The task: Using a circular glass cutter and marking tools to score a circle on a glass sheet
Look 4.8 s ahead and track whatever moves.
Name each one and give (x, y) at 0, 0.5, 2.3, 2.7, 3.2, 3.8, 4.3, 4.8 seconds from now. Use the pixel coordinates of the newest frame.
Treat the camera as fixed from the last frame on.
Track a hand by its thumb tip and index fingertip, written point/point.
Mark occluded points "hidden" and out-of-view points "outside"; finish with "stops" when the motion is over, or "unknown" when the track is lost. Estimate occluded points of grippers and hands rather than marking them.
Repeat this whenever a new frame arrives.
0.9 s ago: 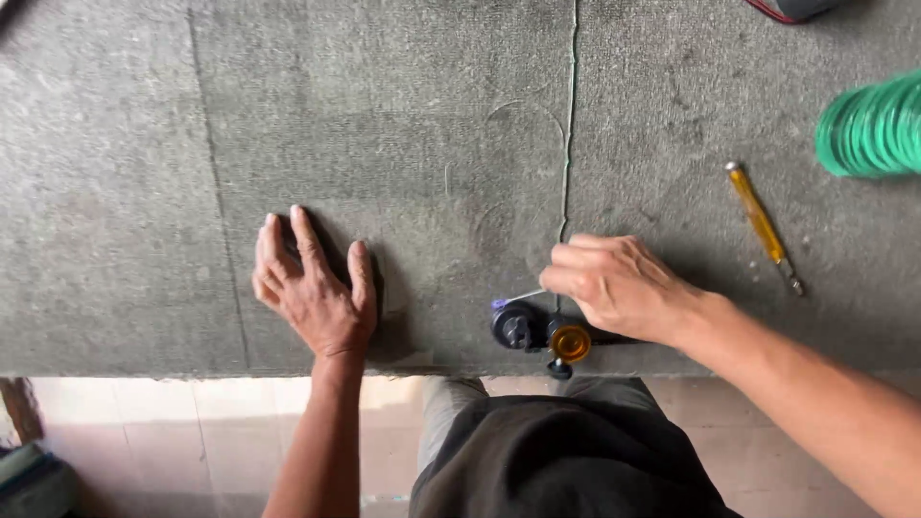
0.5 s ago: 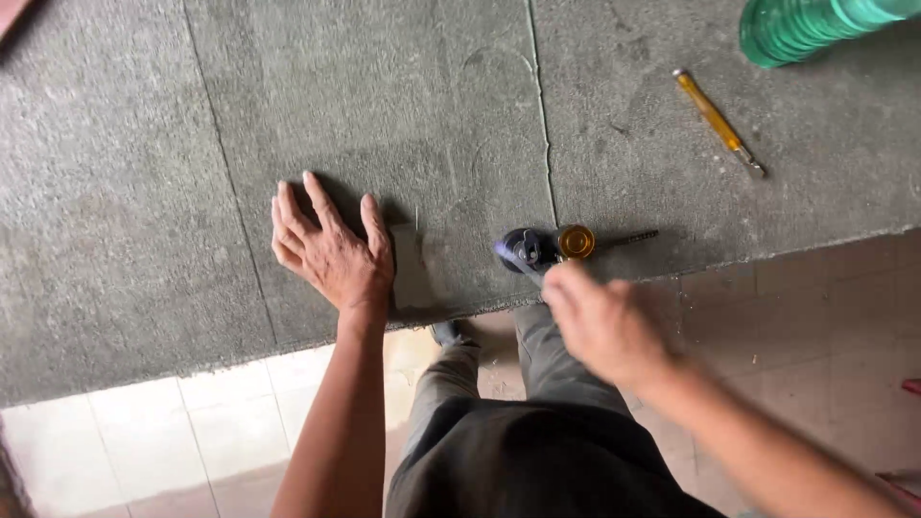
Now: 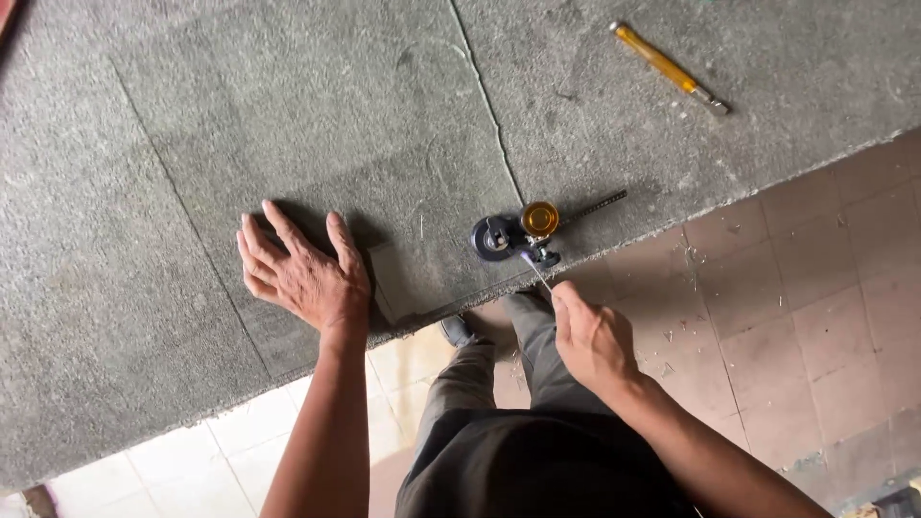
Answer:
black circular glass cutter with amber knob: (524, 233) (524, 233) (520, 256) (516, 277) (454, 256) (455, 285) (504, 210) (530, 225)
thin metal swab with purple tip: (545, 283) (612, 253) (506, 103) stops
left hand: (334, 215)/(266, 203) (335, 218)/(260, 206) (344, 218)/(275, 197) (339, 224)/(275, 204) (281, 231)/(204, 209) (290, 226)/(202, 206) (292, 223)/(202, 201) (294, 224)/(203, 197)
right hand: (553, 301)/(548, 305) (629, 267)/(626, 276) (591, 234)/(602, 224) (546, 320)/(556, 331) (466, 307)/(475, 297) (461, 277)/(415, 245) (511, 179)/(550, 123) (550, 221)/(611, 194)

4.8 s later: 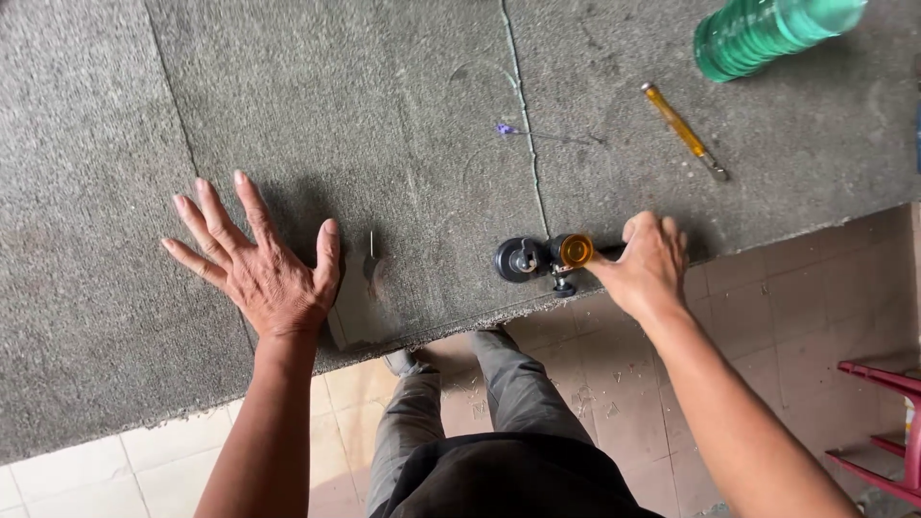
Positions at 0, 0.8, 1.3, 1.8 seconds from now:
black circular glass cutter with amber knob: (554, 256) (541, 280) (551, 268) (400, 303)
yellow pen-style glass cutter: (684, 131) (684, 131) (684, 131) (646, 190)
left hand: (332, 220)/(237, 175) (539, 289)/(516, 240) (552, 287)/(531, 250) (427, 322)/(415, 324)
right hand: (569, 255)/(627, 238) (509, 271)/(513, 253) (576, 211)/(586, 195) (649, 214)/(666, 208)

